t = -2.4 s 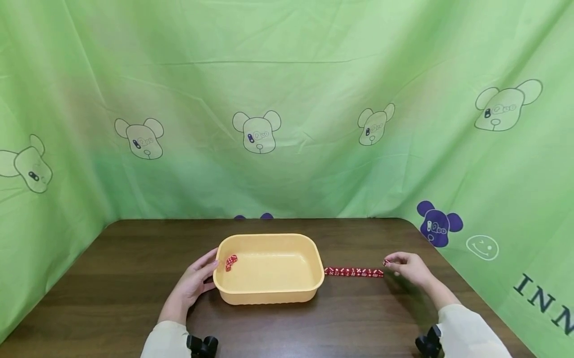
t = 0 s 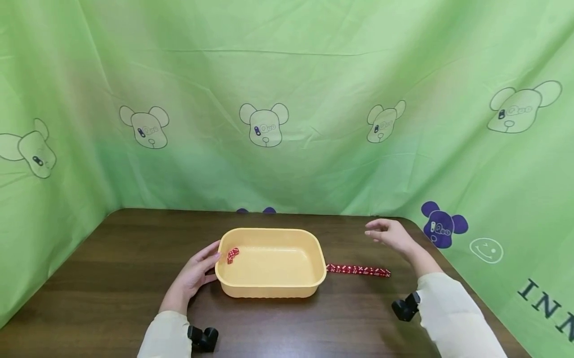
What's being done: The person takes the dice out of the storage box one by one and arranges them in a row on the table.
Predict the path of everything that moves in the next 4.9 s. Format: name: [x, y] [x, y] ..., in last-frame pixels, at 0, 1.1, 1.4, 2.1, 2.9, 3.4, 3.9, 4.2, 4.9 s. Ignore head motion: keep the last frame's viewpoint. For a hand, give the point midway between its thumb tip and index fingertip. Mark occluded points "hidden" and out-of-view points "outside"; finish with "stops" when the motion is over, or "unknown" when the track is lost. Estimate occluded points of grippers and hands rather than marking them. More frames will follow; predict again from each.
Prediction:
right hand: [381, 230] [303, 219] [289, 221] [257, 234] [248, 243] [251, 249] [250, 252] [251, 256] [252, 259]

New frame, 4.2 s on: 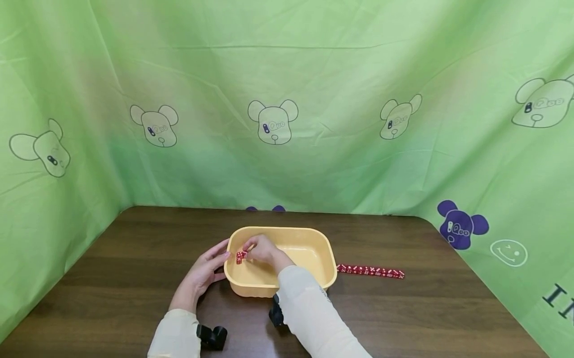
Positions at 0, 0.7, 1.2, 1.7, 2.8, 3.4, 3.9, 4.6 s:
red die with white dots: [246, 252] [246, 251] [251, 249] [265, 239] [330, 229] [364, 240] [386, 250] [408, 267]
right hand: [260, 256] [261, 258] [266, 252] [279, 242] [344, 230] [380, 240] [402, 250] [424, 269]

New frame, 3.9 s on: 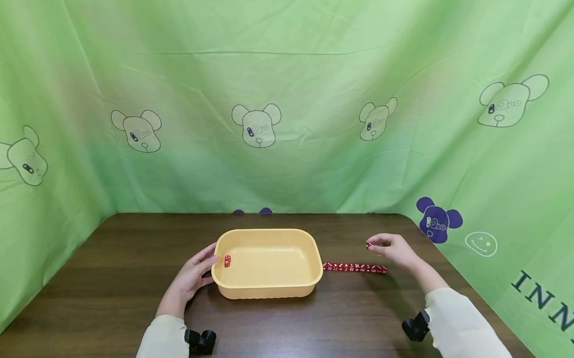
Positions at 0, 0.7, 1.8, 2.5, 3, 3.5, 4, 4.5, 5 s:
red die with white dots: [369, 246] [390, 261] [389, 270] stops
right hand: [384, 246] [405, 262] [403, 271] [400, 248] [378, 224] [347, 215] [315, 216] [289, 222] [263, 233]

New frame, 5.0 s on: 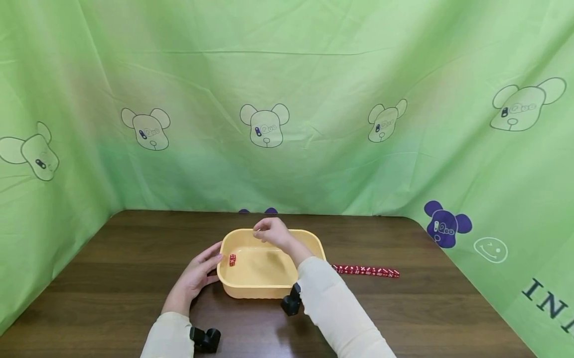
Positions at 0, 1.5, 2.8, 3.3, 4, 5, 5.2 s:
red die with white dots: [233, 258] [232, 257] [234, 259] [234, 259] [244, 247] [278, 227] [291, 225]
right hand: [269, 233] [249, 256] [249, 262] [250, 261] [258, 248] [293, 228] [305, 226]

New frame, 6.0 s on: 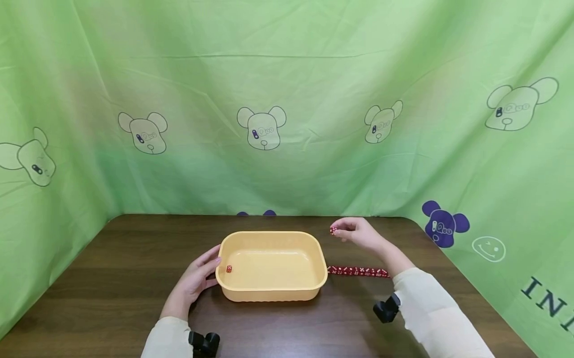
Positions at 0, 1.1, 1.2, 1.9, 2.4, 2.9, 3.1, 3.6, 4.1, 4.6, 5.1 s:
red die with white dots: [333, 231] [392, 256] [396, 258] [402, 273] stops
right hand: [347, 231] [407, 256] [411, 258] [418, 273] [416, 275] [415, 274] [415, 274] [419, 269] [412, 247] [383, 223] [344, 218]

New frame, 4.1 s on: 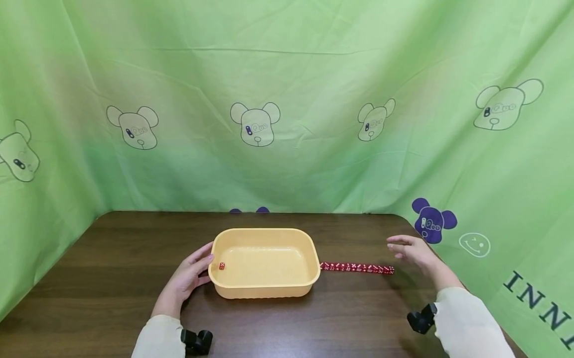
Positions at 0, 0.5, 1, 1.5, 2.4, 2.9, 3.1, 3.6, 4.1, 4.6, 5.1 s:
right hand: [402, 243] [375, 219] [336, 215] [303, 217] [256, 235] [241, 249] [238, 254] [237, 262] stops

